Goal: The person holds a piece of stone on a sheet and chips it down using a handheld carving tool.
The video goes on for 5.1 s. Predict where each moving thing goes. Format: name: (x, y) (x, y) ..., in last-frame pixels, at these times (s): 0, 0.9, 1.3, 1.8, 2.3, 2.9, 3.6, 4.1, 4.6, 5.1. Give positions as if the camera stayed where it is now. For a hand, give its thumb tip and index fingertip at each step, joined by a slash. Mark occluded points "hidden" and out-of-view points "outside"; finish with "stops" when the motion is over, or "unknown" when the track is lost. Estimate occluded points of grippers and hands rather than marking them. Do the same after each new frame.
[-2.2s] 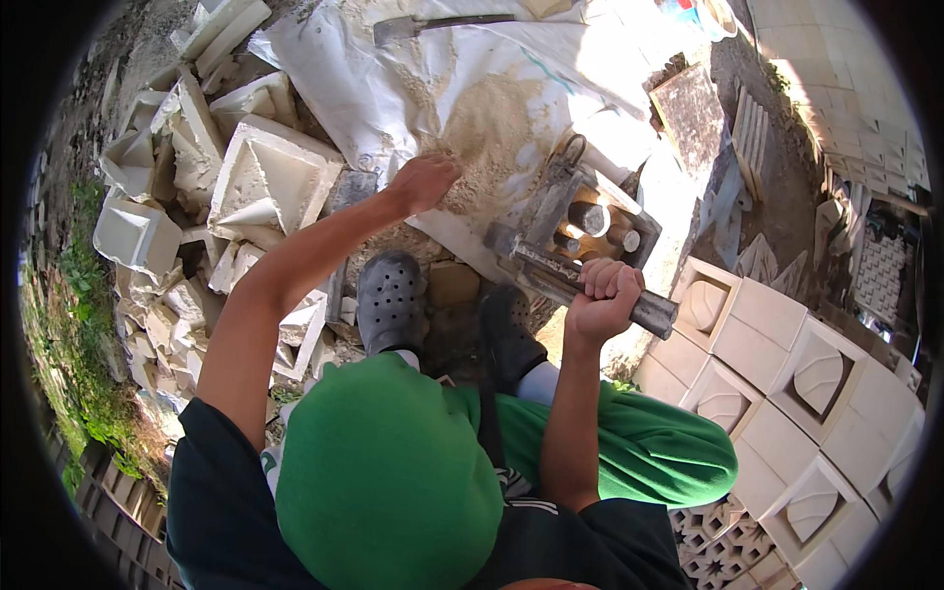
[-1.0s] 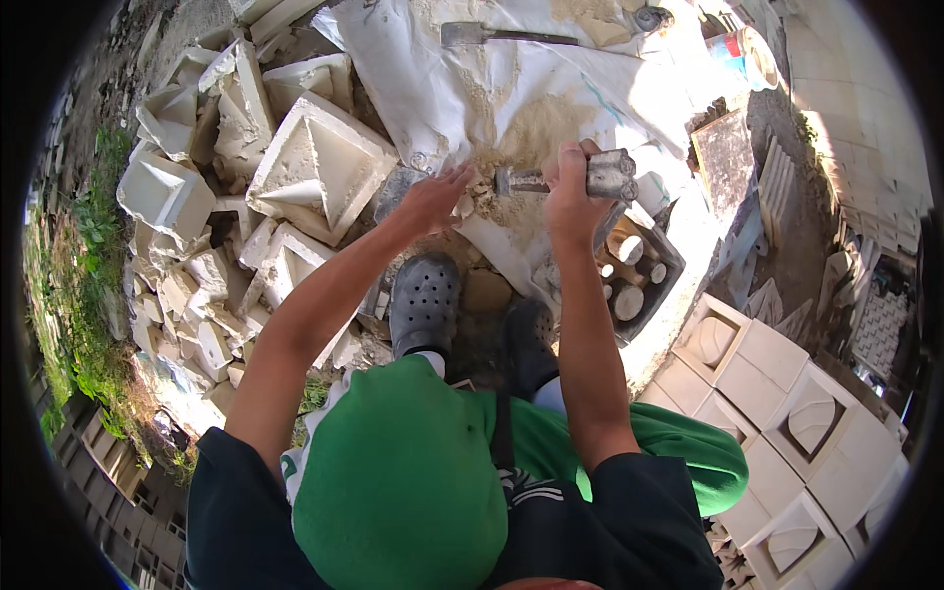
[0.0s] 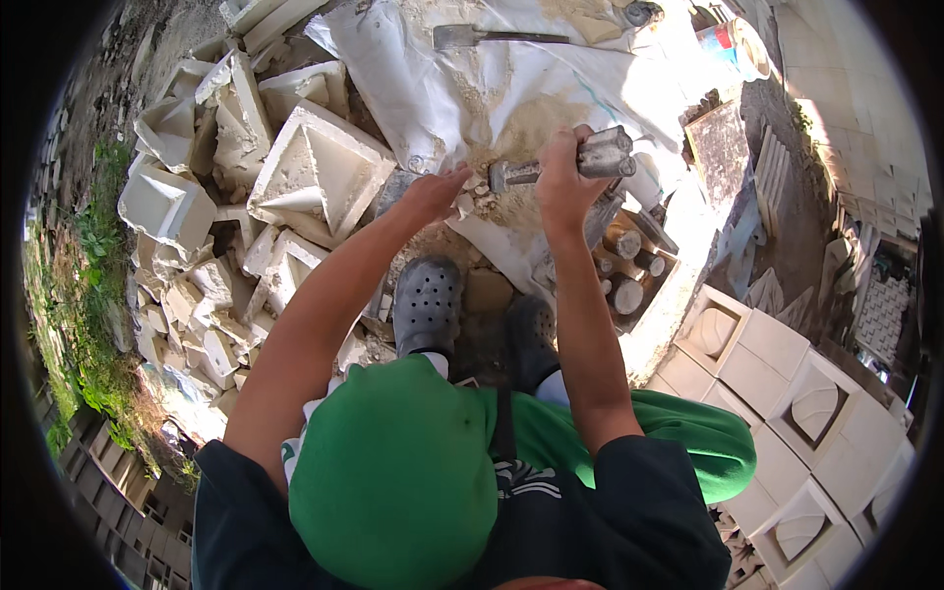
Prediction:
metal hand tamper with block head: (561, 164) (635, 207) (597, 202) (580, 201) (560, 195) (605, 201) (602, 204) (640, 177) (633, 173) (620, 185)
left hand: (449, 215)/(463, 172) (451, 214)/(460, 174) (453, 216)/(460, 176) (456, 213)/(461, 177) (453, 215)/(460, 177) (454, 213)/(461, 173) (455, 212)/(463, 172) (455, 213)/(461, 172) (451, 212)/(460, 172) (471, 193)/(470, 158)
right hand: (573, 121)/(579, 147) (646, 155)/(648, 195) (615, 154)/(615, 183) (590, 158)/(592, 191) (558, 162)/(559, 178) (610, 158)/(622, 192) (599, 156)/(608, 186) (656, 123)/(648, 145) (637, 120)/(633, 143) (618, 138)/(624, 170)

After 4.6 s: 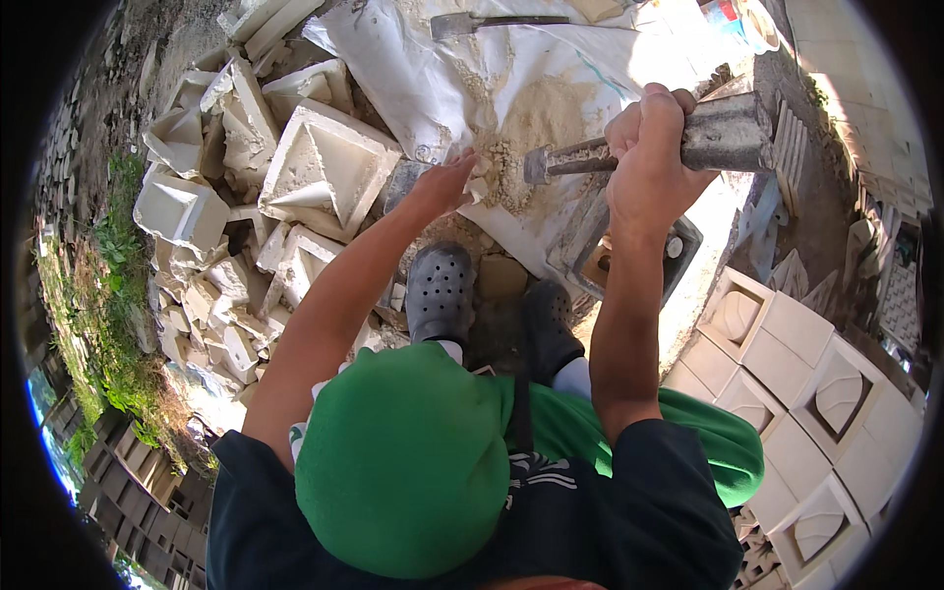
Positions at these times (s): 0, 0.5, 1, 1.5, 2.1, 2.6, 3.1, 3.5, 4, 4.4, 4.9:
metal hand tamper with block head: (639, 147) (625, 160) (565, 144) (571, 155) (571, 153) (576, 171) (660, 209) (579, 186) (614, 214) (600, 195) (575, 184)
left hand: (467, 198)/(475, 157) (486, 179)/(484, 143) (480, 173)/(474, 156) (476, 158)/(469, 144) (455, 163)/(449, 148) (466, 164)/(460, 150) (486, 178)/(485, 154) (491, 206)/(486, 175) stops
right hand: (639, 90)/(636, 115) (621, 111)/(629, 144) (553, 112)/(556, 132) (551, 130)/(548, 146) (565, 123)/(568, 134) (578, 139)/(586, 163) (700, 180)/(694, 221) (588, 151)/(590, 179) (631, 177)/(629, 219) (610, 152)/(624, 194) (593, 145)/(604, 179)

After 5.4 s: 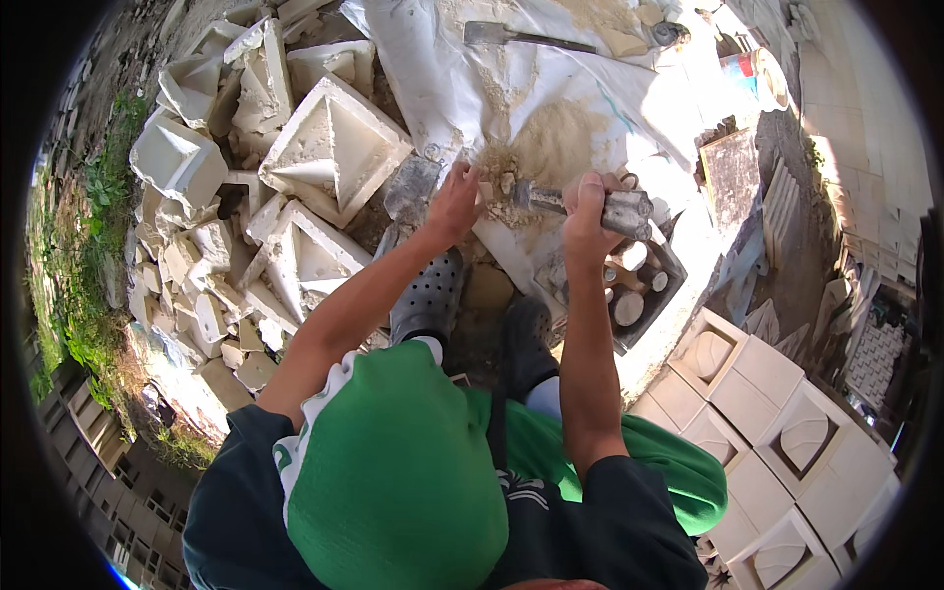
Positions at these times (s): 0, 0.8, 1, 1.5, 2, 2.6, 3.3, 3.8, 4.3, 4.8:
metal hand tamper with block head: (581, 205) (795, 292) (735, 268) (659, 266) (659, 271) (660, 271) (656, 268) (664, 245) (588, 201) (624, 185)
left hand: (484, 207)/(479, 176) (446, 160)/(468, 127) (458, 179)/(459, 149) (511, 201)/(502, 170) (501, 181)/(516, 171) (488, 202)/(494, 192) (502, 177)/(510, 159) (463, 173)/(490, 149) (415, 110)/(438, 81) (457, 187)/(455, 167)
right hand: (587, 177)/(591, 201) (859, 274)/(839, 303) (768, 250)/(758, 276) (667, 266)/(660, 281) (667, 269)/(659, 282) (669, 268)/(662, 284) (664, 264)/(657, 278) (671, 229)/(672, 252) (556, 178)/(559, 197) (625, 144)/(631, 182)

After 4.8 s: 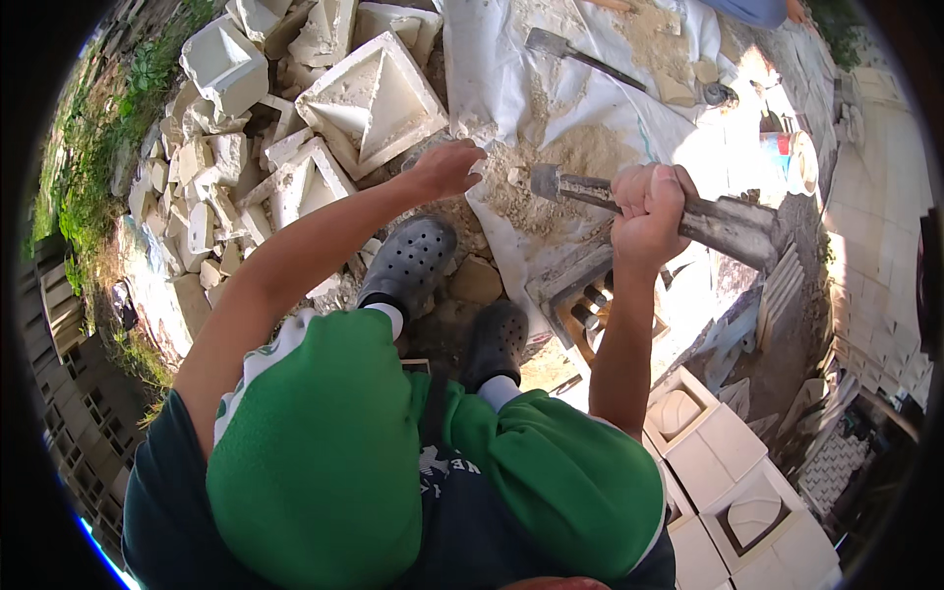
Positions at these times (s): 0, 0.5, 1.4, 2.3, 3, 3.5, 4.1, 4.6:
metal hand tamper with block head: (643, 208) (672, 220) (599, 184) (609, 189) (618, 199) (627, 204) (621, 191) (610, 184)
left hand: (481, 178)/(485, 160) (506, 206)/(521, 193) (482, 183)/(491, 167) (469, 211)/(481, 169) (486, 197)/(477, 202) (501, 192)/(505, 197) (483, 196)/(476, 209) (486, 199)/(475, 207)
right hand: (655, 170)/(651, 207) (680, 181)/(680, 222) (608, 151)/(607, 183) (639, 170)/(632, 196) (633, 168)/(625, 194) (651, 176)/(638, 210) (634, 155)/(629, 185) (620, 152)/(614, 178)

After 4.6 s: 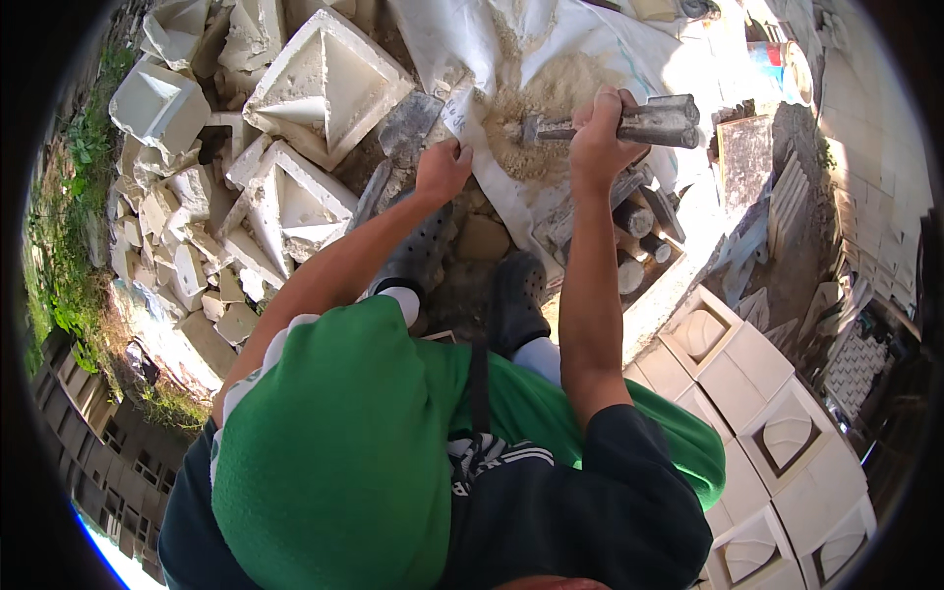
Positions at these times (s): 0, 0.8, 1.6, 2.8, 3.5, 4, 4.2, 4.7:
metal hand tamper with block head: (608, 125) (662, 130) (655, 137) (610, 130) (616, 140) (630, 145) (607, 132) (610, 137)
white woven sheet: (543, 78) (548, 78) (555, 82) (574, 80) stops
left hand: (470, 152)/(460, 163) (470, 152)/(462, 164) (474, 158)/(461, 165) (501, 157)/(504, 144) (480, 135)/(493, 115) (471, 142)/(477, 125) (486, 150)/(497, 135) (470, 147)/(480, 130)
right hand: (614, 88)/(611, 118) (665, 76)/(661, 118) (648, 86)/(638, 110) (633, 95)/(623, 126) (626, 104)/(621, 130) (622, 103)/(619, 123) (607, 100)/(611, 123) (615, 104)/(612, 130)

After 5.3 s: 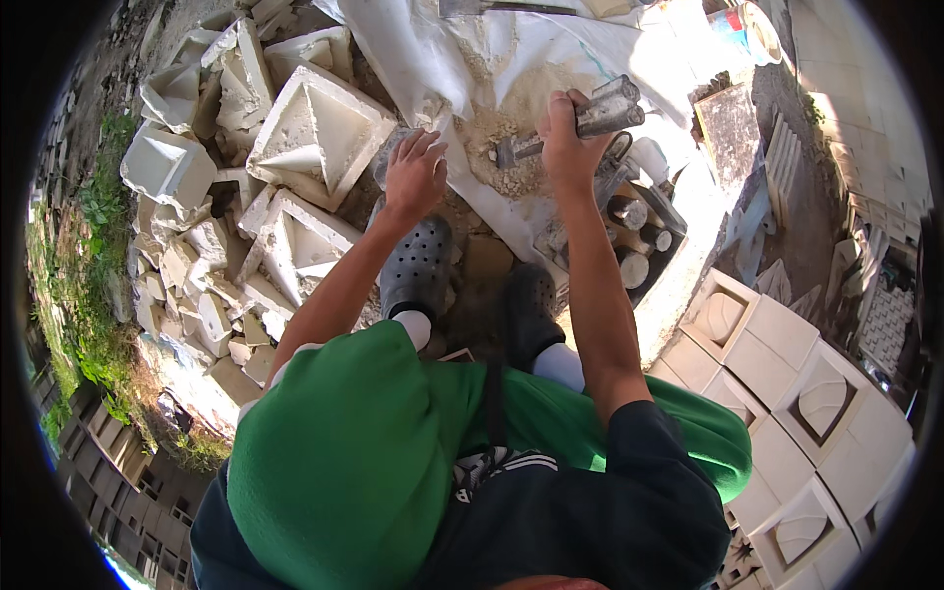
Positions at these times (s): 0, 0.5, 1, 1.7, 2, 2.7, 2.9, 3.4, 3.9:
metal hand tamper with block head: (568, 128) (570, 135) (573, 137) (600, 136) (572, 135) (574, 128) (636, 135) (622, 161) (589, 142)
left hand: (441, 164)/(445, 147) (444, 169)/(446, 151) (448, 165)/(449, 148) (442, 171)/(441, 153) (437, 169)/(435, 151) (425, 168)/(422, 152) (416, 169)/(413, 154) (427, 174)/(423, 157) (504, 240)/(511, 207)
right hand: (558, 98)/(562, 113) (563, 99)/(568, 124) (564, 99)/(565, 115) (587, 98)/(593, 120) (563, 98)/(562, 118) (567, 96)/(564, 104) (622, 87)/(621, 118) (625, 121)/(624, 140) (601, 104)/(607, 134)

